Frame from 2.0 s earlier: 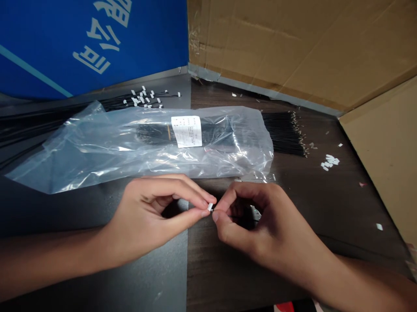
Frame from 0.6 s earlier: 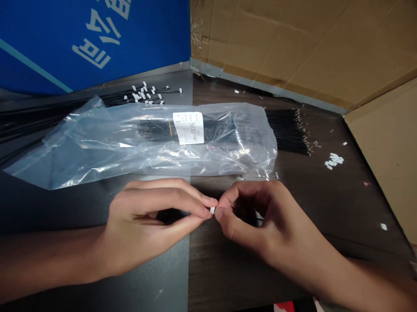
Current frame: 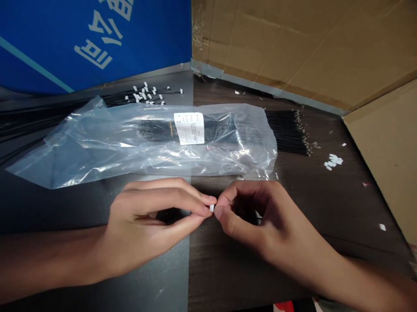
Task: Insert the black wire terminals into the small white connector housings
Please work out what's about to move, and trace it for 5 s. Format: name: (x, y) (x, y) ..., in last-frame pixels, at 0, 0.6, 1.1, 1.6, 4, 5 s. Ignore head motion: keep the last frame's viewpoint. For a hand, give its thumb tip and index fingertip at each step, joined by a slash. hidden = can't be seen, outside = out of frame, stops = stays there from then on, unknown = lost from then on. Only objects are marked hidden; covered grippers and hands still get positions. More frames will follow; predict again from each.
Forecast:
right hand: (217, 221)/(219, 223) (217, 212)/(217, 218) (215, 217)/(220, 223) (213, 211)/(218, 222) (319, 138)/(322, 140) (260, 184)/(261, 176)

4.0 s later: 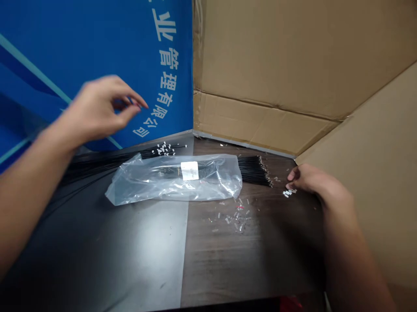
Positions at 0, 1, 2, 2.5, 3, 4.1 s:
small white connector housing: hidden (217, 202) (207, 205) (207, 207) (205, 205) hidden
thin black wire with metal terminal: hidden hidden hidden (213, 171) (231, 167) (235, 169)
right hand: (284, 175)/(287, 176) (218, 198)/(222, 196) (266, 164)/(268, 167) (266, 162)/(268, 164) (271, 151)/(275, 152) (272, 153)/(277, 161)

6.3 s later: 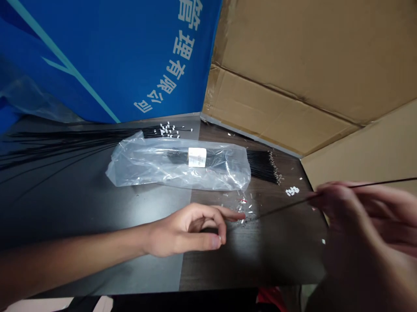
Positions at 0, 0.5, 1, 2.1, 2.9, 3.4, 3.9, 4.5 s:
small white connector housing: hidden hidden (210, 212) (202, 191) (206, 201) (206, 200) (207, 199) (209, 196)
thin black wire with metal terminal: (313, 198) (269, 201) (271, 214) (264, 215) (260, 213) (266, 211) (267, 212) (268, 220)
left hand: (226, 245)/(223, 247) (210, 196)/(209, 199) (210, 213)/(212, 217) (204, 192)/(206, 196) (208, 204)/(208, 207) (206, 202)/(209, 204) (202, 208)/(210, 212) (208, 203)/(210, 197)

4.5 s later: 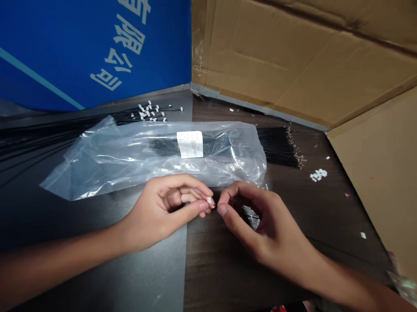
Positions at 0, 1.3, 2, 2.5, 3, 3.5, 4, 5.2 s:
small white connector housing: (210, 200) (208, 203) (207, 202) (204, 195) (203, 192) (208, 195) (211, 202) (213, 204)
thin black wire with metal terminal: (309, 238) (301, 238) (299, 236) (298, 235) (299, 236) (299, 236) (296, 235) (295, 235)
left hand: (210, 209)/(211, 202) (209, 206)/(211, 205) (210, 208)/(212, 206) (211, 201)/(207, 193) (206, 193)/(207, 192) (209, 195)/(212, 196) (211, 204)/(218, 202) (212, 207)/(219, 206)

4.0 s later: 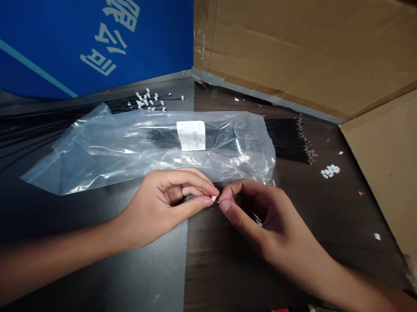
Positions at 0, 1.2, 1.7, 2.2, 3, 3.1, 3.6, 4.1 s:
small white connector housing: (214, 198) (216, 201) (216, 206) (214, 210) (214, 209) (214, 209) (215, 213) (216, 208)
left hand: (214, 201)/(222, 199) (214, 204)/(223, 204) (213, 206)/(226, 208) (209, 207)/(222, 209) (208, 207)/(222, 211) (210, 207)/(223, 211) (209, 209)/(224, 211) (210, 209)/(225, 206)
right hand: (218, 204)/(218, 212) (216, 208)/(219, 213) (218, 213)/(219, 217) (211, 218)/(215, 217) (217, 222)/(221, 223) (216, 223)/(221, 224) (212, 223)/(223, 227) (212, 218)/(221, 223)

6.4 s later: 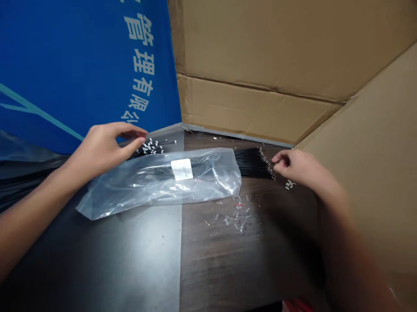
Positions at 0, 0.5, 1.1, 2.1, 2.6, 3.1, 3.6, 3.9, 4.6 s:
thin black wire with metal terminal: hidden (205, 165) (209, 163) (250, 152) (257, 167) (279, 210) (267, 211) (269, 220) (254, 235)
left hand: (149, 139)/(148, 136) (200, 230)/(215, 236) (201, 229)/(211, 236) (201, 230)/(211, 236) (202, 230)/(210, 236) (203, 225)/(208, 217) (193, 219)/(201, 221) (199, 225)/(214, 215) (198, 220)/(205, 228)
right hand: (270, 166)/(274, 166) (267, 164)/(270, 167) (276, 160)/(273, 162) (313, 129)/(309, 132) unknown

